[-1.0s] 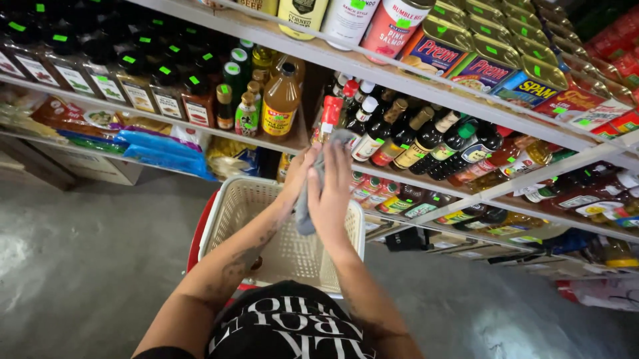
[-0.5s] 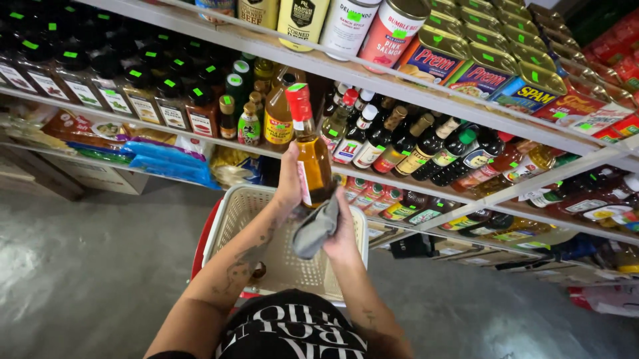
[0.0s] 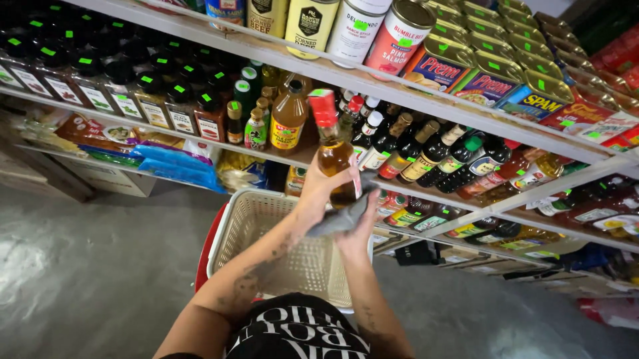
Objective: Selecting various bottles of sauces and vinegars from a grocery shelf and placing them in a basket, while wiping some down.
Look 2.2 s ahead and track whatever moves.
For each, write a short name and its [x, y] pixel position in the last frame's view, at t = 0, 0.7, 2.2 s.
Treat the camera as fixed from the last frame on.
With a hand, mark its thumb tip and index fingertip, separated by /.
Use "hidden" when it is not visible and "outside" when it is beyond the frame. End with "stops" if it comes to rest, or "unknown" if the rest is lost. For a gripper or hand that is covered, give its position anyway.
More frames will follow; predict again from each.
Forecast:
red-capped amber vinegar bottle: [336, 162] [323, 175] [326, 181]
gray cleaning cloth: [342, 216] [349, 207] [339, 188]
left hand: [353, 171]/[341, 150] [313, 161]/[322, 156] [332, 170]/[326, 157]
right hand: [376, 196]/[361, 179] [380, 193]/[371, 177] [343, 174]/[348, 152]

